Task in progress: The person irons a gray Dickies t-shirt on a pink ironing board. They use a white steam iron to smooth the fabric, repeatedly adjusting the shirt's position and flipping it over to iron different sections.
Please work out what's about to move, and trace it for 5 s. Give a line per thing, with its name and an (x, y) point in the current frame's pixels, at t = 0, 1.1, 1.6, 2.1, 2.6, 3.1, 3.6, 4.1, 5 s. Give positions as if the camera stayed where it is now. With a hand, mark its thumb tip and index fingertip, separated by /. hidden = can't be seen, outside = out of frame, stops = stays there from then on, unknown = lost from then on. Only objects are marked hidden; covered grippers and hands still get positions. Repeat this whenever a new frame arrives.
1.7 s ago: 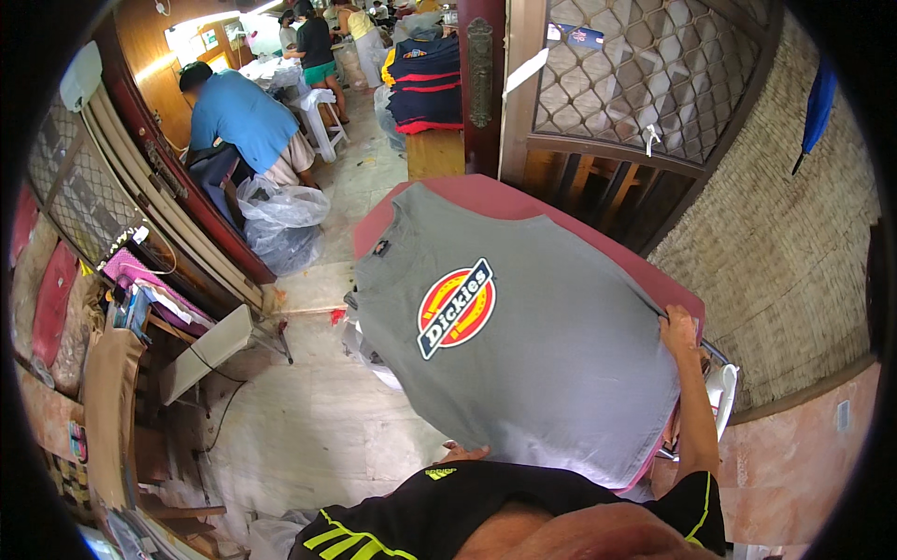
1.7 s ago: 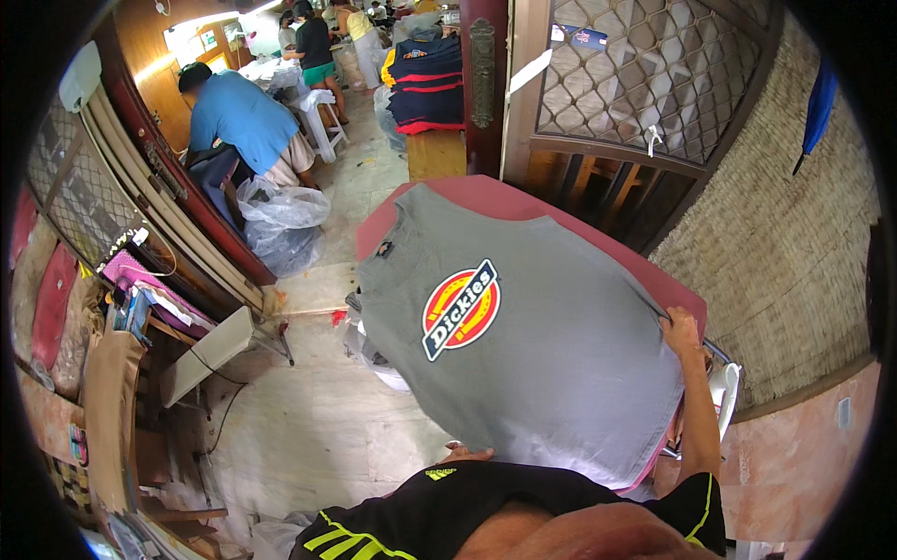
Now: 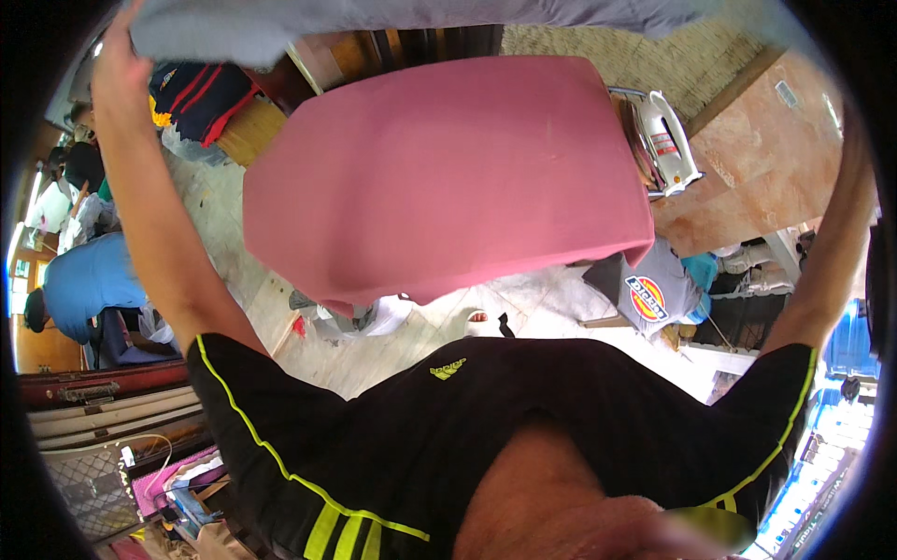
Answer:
gray Dickies sleeveless shirt: (421, 11) (482, 222) (478, 207) (479, 212) (484, 221) (480, 214) (468, 202) (481, 202) (481, 202)
left hand: outside (343, 263)/(326, 252) (336, 226)/(327, 224) (357, 131)/(348, 119) (370, 84)/(366, 84) (364, 83)/(363, 81) (337, 240)/(332, 243) (383, 258)/(365, 229) (559, 202)/(551, 162)
right hand: (789, 103)/(787, 92) (637, 269)/(643, 253) (621, 182)/(631, 179) (575, 117)/(590, 103) (550, 69)/(550, 61) (377, 123)/(370, 103) (384, 106)/(380, 83) (381, 102)/(378, 86) (581, 224)/(593, 191)

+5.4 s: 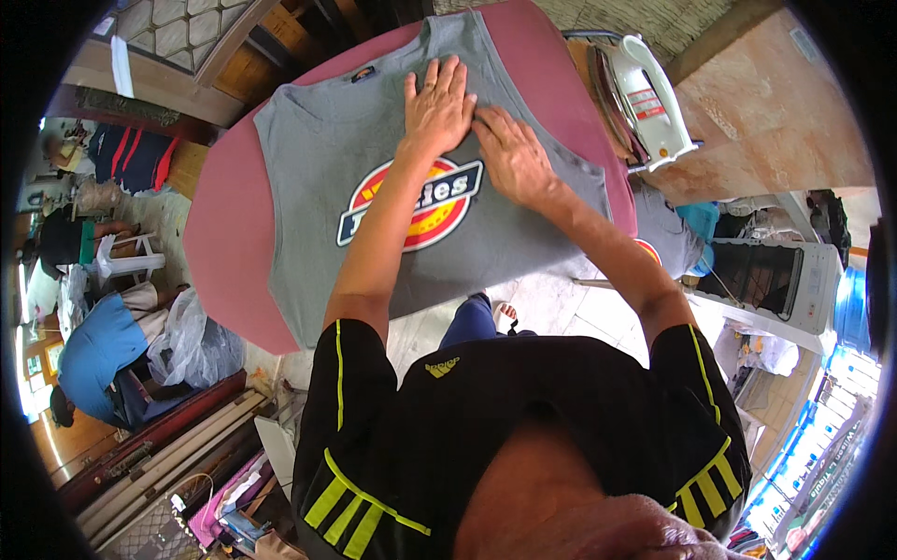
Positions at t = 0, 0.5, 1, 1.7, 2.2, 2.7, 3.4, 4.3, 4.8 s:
white steam iron: (645, 105) (645, 105) (642, 96) (650, 104) (555, 168) (485, 55) (489, 61) (531, 181) (553, 242)
left hand: (473, 96)/(461, 65) (437, 67)/(422, 35) (494, 107)/(485, 66) (383, 96)/(345, 66) (455, 128)/(434, 94) (460, 129)/(439, 96) (461, 133)/(435, 100) (452, 130)/(428, 97) (449, 163)/(433, 134)
right hand: (488, 146)/(478, 121) (453, 45)/(448, 18) (652, 87)/(672, 63) (653, 77)/(654, 82) (553, 151)/(568, 127) (469, 26)/(484, 13) (472, 19)/(497, 12) (540, 171)/(557, 151) (569, 258)/(578, 234)

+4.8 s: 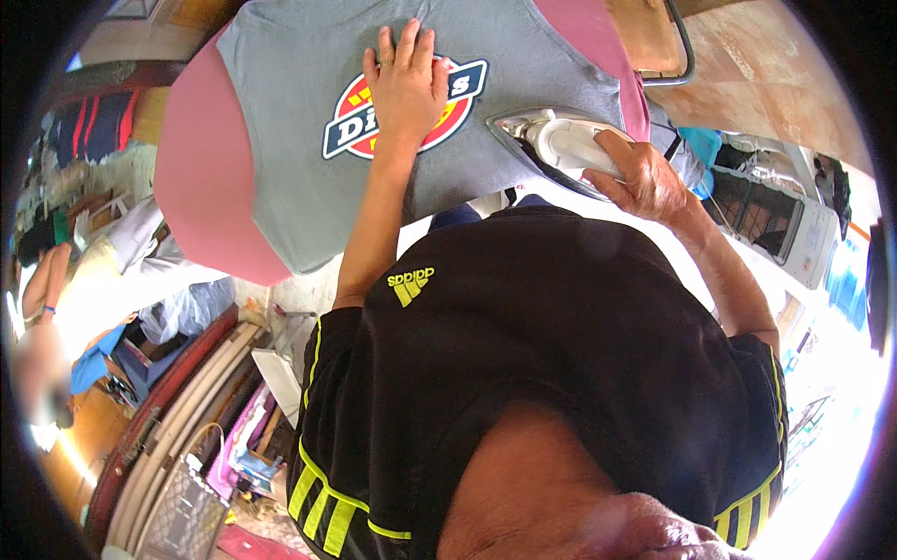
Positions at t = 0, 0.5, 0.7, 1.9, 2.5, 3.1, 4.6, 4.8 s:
white steam iron: (568, 151) (521, 162) (499, 176) outside outside (361, 19) (290, 23) (285, 23)
left hand: (449, 64)/(431, 34) (330, 135)/(278, 140) (300, 143)/(257, 148) (283, 26)/(249, 19) (279, 29)/(247, 19) (266, 34)/(250, 17) (220, 46)/(222, 47) (221, 46)/(222, 47)
right hand: (585, 169)/(594, 146) (532, 193)/(529, 158) (506, 212)/(499, 176) outside outside (327, 19)/outside (220, 4)/(249, 7) (221, 3)/(247, 8)

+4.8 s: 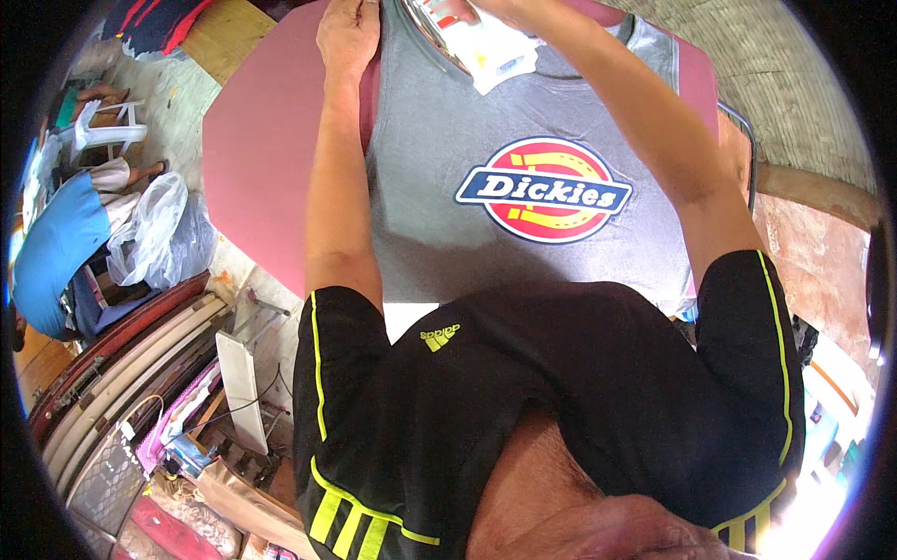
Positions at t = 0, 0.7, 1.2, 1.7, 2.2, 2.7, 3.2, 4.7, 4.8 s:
white steam iron: (469, 28) (519, 27) (710, 129) (646, 96) (618, 112) (620, 104) (626, 102) (648, 57) (648, 59)
left hand: (365, 0)/(360, 2) (373, 1)/outside (591, 149)/(589, 95) (538, 109)/(501, 64) (459, 93)/(430, 63) (681, 75)/(668, 34) (712, 108)/(687, 80) (613, 159)/(604, 101) (612, 157)/(602, 100)
right hand: outside outside (724, 107)/(723, 96) (654, 78)/(654, 63) (595, 67)/(596, 48) (592, 62)/(581, 31) (597, 53)/(598, 26) (654, 26)/outside (652, 23)/outside

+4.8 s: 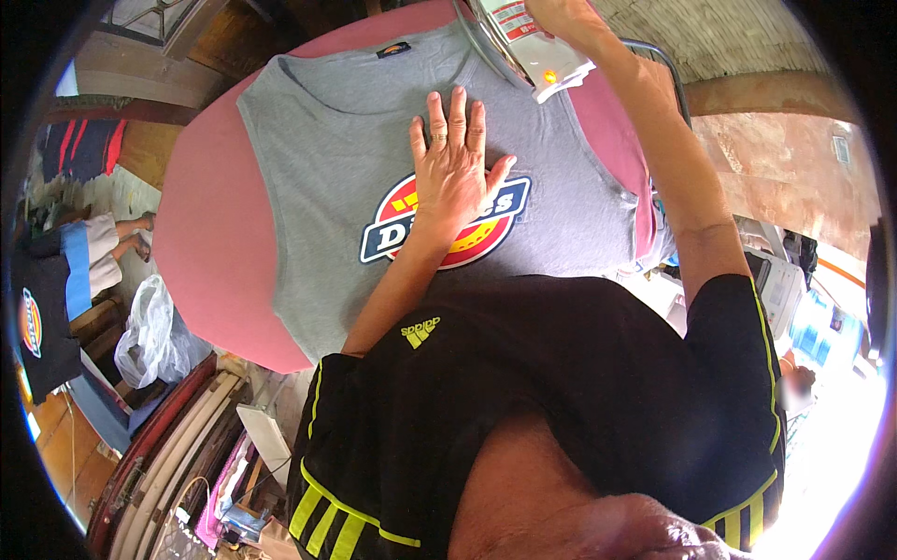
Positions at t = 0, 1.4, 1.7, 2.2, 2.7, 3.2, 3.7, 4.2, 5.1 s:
white steam iron: (524, 35) (454, 90) (375, 119) (402, 95) (366, 167) (320, 96) (339, 94) (347, 93) (350, 100)
left hand: (509, 156)/(478, 104) (484, 219)/(451, 186) (333, 228)/(293, 216) (284, 135)/(260, 120) (301, 55)/(291, 56) (263, 72)/(265, 67) (255, 74)/(258, 72) stops
right hand: outside (429, 83)/(428, 61) (336, 117)/(343, 93) (373, 88)/(375, 65) (344, 118)/(373, 126) (295, 59)/(296, 45) (314, 58)/(307, 41) (321, 48)/(317, 34) (335, 76)/(345, 60)

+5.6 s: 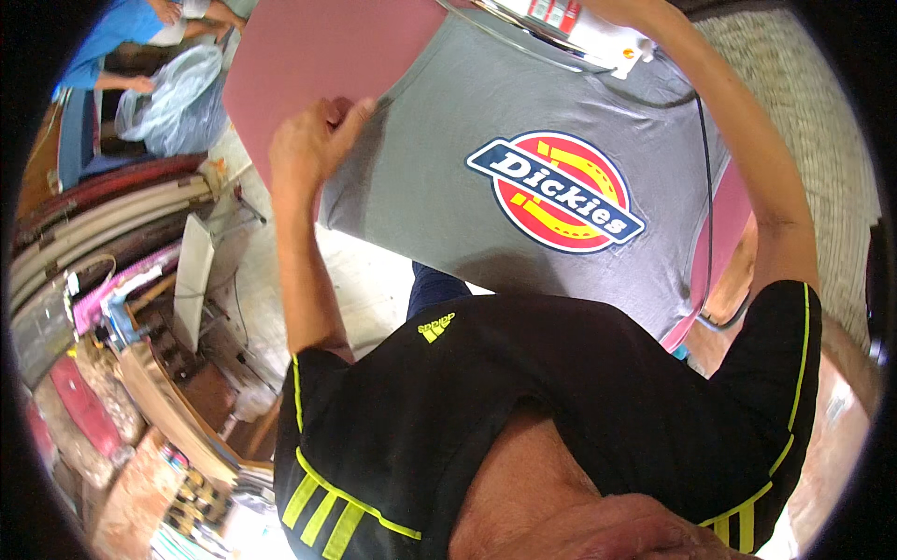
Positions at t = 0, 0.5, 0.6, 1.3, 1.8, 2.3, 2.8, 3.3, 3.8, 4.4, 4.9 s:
white steam iron: (554, 22) (439, 71) (415, 84) (384, 98) (596, 88) (614, 101) (634, 99) (544, 52) (515, 46) (524, 41) (658, 116)
left hand: (359, 109)/(333, 115) (339, 142)/(327, 130) (330, 171)/(308, 150) (608, 187)/(591, 129) (638, 268)/(663, 228) (637, 280)/(663, 243) (625, 272)/(642, 243) (540, 224)/(552, 197) (541, 227)/(558, 201) (542, 229)/(568, 201) (569, 223)/(584, 186)
right hand: outside (432, 59)/(435, 42) (407, 76)/(409, 56) (323, 102)/(338, 77) (596, 67)/(605, 58) (608, 78)/(614, 62) (636, 70)/(633, 53) outside outside outside (675, 101)/(676, 91)

